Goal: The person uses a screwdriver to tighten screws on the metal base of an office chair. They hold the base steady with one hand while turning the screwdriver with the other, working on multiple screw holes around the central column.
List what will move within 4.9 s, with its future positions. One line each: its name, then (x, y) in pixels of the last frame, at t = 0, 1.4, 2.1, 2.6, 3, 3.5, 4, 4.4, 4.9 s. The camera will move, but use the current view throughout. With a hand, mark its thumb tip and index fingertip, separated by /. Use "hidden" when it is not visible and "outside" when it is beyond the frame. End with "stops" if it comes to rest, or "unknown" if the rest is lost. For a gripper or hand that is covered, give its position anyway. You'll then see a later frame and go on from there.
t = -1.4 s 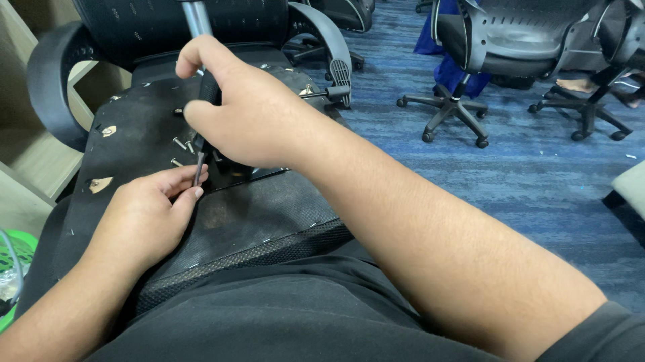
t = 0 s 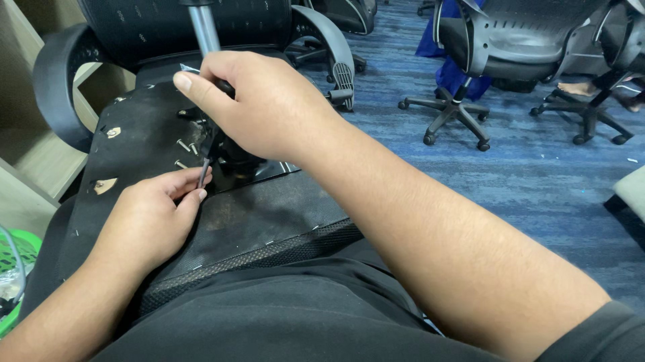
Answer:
right hand: (187, 86)/(212, 98) (198, 97)/(212, 65) (192, 93)/(205, 74) (198, 100)/(201, 49) (213, 89)/(218, 58) (213, 101)/(213, 79) (207, 104)/(208, 79) (198, 114)/(199, 71) (194, 106)/(213, 88)

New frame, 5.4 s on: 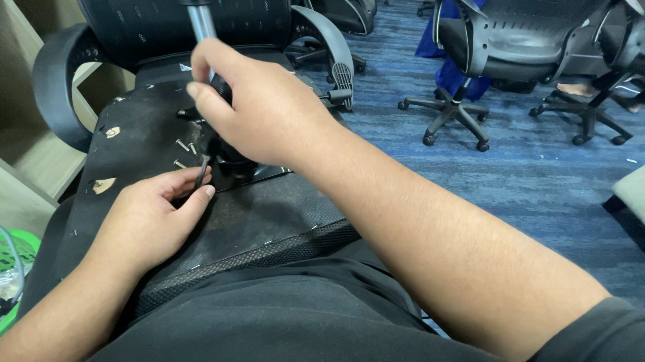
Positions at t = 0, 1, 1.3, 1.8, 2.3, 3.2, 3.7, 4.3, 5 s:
black-handled screwdriver: (214, 129) (210, 126) (211, 128) (208, 125) (188, 132) (190, 129) (181, 132) (190, 131) (194, 132)
left hand: (208, 192)/(206, 173) (209, 191)/(205, 173) (209, 191)/(206, 171) (205, 187)/(200, 165) (285, 178)/(326, 202) (249, 109)/(302, 135) (315, 140)/(327, 144) (319, 155)/(336, 151) (310, 142)/(326, 135)
right hand: (201, 99)/(204, 77) (196, 112)/(191, 69) (203, 110)/(206, 86) (187, 102)/(179, 58) (158, 87)/(156, 59) (162, 77)/(176, 57) (145, 91)/(158, 68) (129, 85)/(167, 81) (168, 95)/(170, 64)

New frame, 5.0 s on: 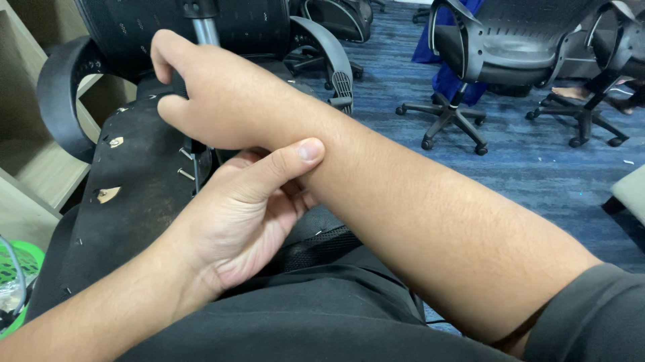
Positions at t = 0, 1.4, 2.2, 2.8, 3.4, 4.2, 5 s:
black-handled screwdriver: (190, 139) (194, 133) (186, 131) (187, 132) (195, 135) (189, 133) (203, 135)
left hand: (302, 145)/(319, 138) (271, 131)/(265, 195) (199, 196)/(202, 181) (202, 202)/(200, 188) stops
right hand: (164, 103)/(166, 73) (155, 88)/(174, 85) (147, 103)/(166, 89) (168, 112)/(159, 78) (171, 103)/(181, 84) (172, 116)/(172, 86) (180, 112)/(183, 79)

